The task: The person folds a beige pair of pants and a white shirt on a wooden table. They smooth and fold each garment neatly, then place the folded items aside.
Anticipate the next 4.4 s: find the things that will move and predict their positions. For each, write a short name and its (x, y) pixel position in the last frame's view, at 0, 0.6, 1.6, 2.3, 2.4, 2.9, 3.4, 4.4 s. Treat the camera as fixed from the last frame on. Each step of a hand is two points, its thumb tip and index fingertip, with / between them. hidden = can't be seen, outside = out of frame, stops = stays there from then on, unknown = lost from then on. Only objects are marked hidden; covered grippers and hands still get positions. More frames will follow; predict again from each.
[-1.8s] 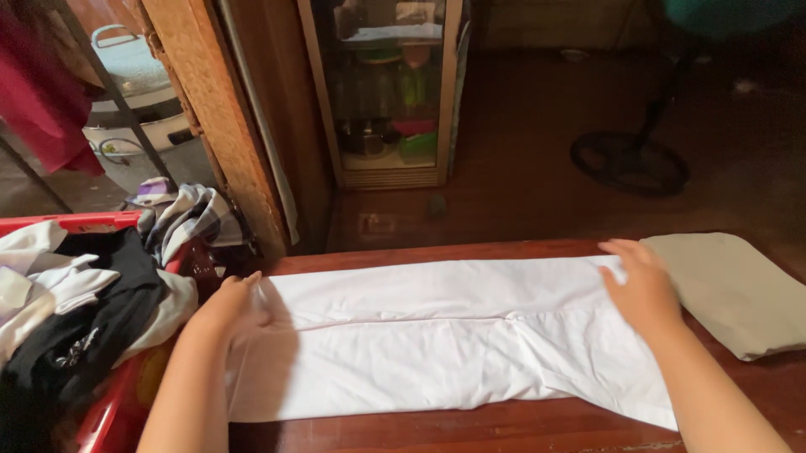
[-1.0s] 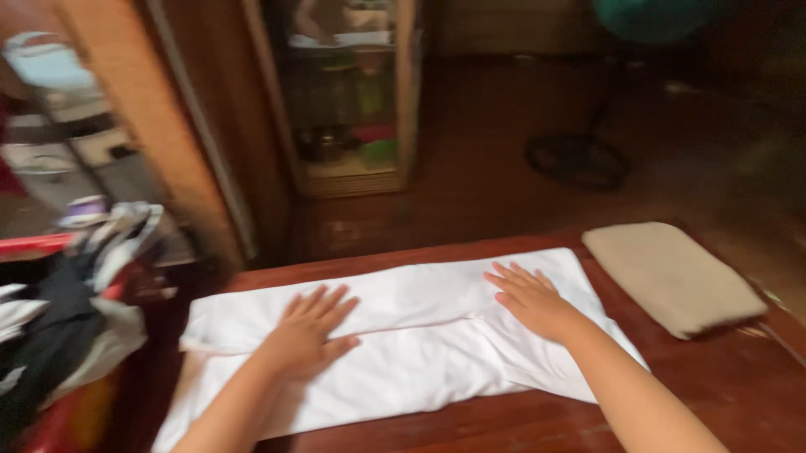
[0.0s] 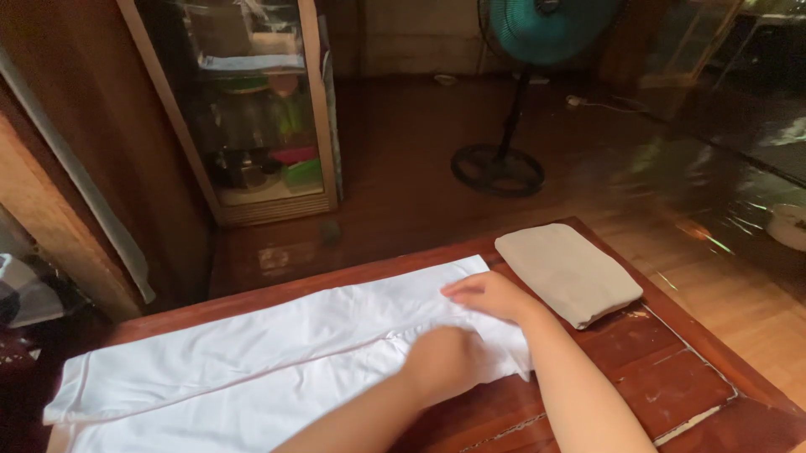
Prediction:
white shirt: (296, 365) (311, 354) (329, 363) (323, 353) (324, 357) (327, 340) (329, 346) (342, 345)
left hand: (471, 348)/(464, 356) (384, 348)/(396, 301) (230, 381)/(219, 344) (166, 362)/(135, 340) (148, 364)/(119, 342) (107, 349)/(66, 341) (118, 348)/(70, 355) (182, 331)/(182, 308)
right hand: (457, 300)/(444, 291) (463, 287)/(455, 263) (380, 330)/(377, 332) (354, 324)/(349, 297) (349, 327)/(347, 297) (316, 326)/(322, 296) (314, 401)/(304, 345) (229, 322)/(227, 321)

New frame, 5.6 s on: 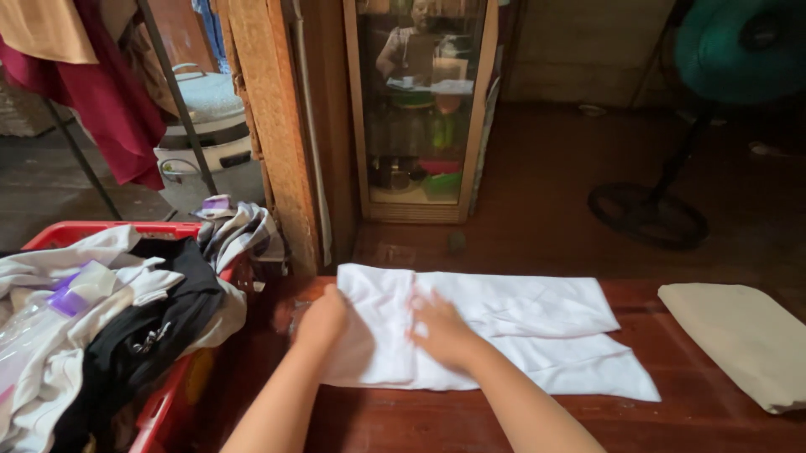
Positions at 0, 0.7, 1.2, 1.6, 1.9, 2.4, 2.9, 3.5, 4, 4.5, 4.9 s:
white shirt: (485, 332) (494, 326) (460, 331) (463, 331) (453, 328) (447, 319) (471, 327) (459, 324) (469, 329) (466, 323) (459, 326)
left hand: (343, 308)/(337, 305) (414, 320)/(420, 292) (378, 316)/(386, 291) (392, 326)/(371, 316) (382, 318)/(378, 298) (412, 298)/(420, 277) (443, 362)/(453, 324) (446, 368)/(431, 336) (449, 388)/(451, 331) (471, 417)/(482, 362) (513, 373)/(516, 366)
right hand: (407, 325)/(412, 293) (460, 291)/(448, 293) (436, 302)/(453, 268) (434, 309)/(434, 272) (398, 348)/(400, 306) (450, 270)/(422, 277) (494, 305)/(485, 291) (473, 299)/(478, 263) (493, 321)/(477, 272) (512, 278)/(498, 269) (500, 298)/(490, 283)

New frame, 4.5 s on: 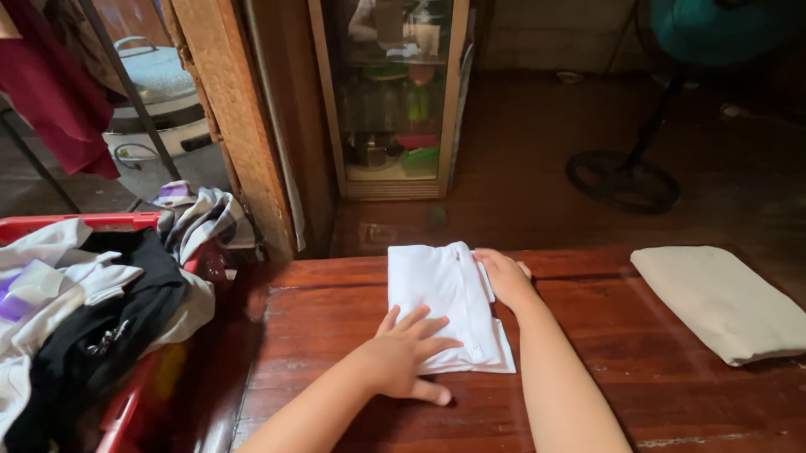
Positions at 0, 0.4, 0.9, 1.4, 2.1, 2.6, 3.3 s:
white shirt: (443, 307) (437, 310) (453, 323) (450, 303) (442, 273) (427, 307) (434, 304)
left hand: (449, 402)/(460, 346) (491, 354)/(494, 346) (454, 306)/(436, 289) (439, 274)/(426, 279) (423, 254)/(391, 229) (370, 280)/(361, 272) (375, 273)/(365, 263)
right hand: (488, 259)/(474, 250) (477, 279)/(468, 265) (467, 266)/(464, 253) (440, 261)/(436, 257) (472, 235)/(454, 237) (467, 259)/(471, 262) (476, 295)/(509, 252)

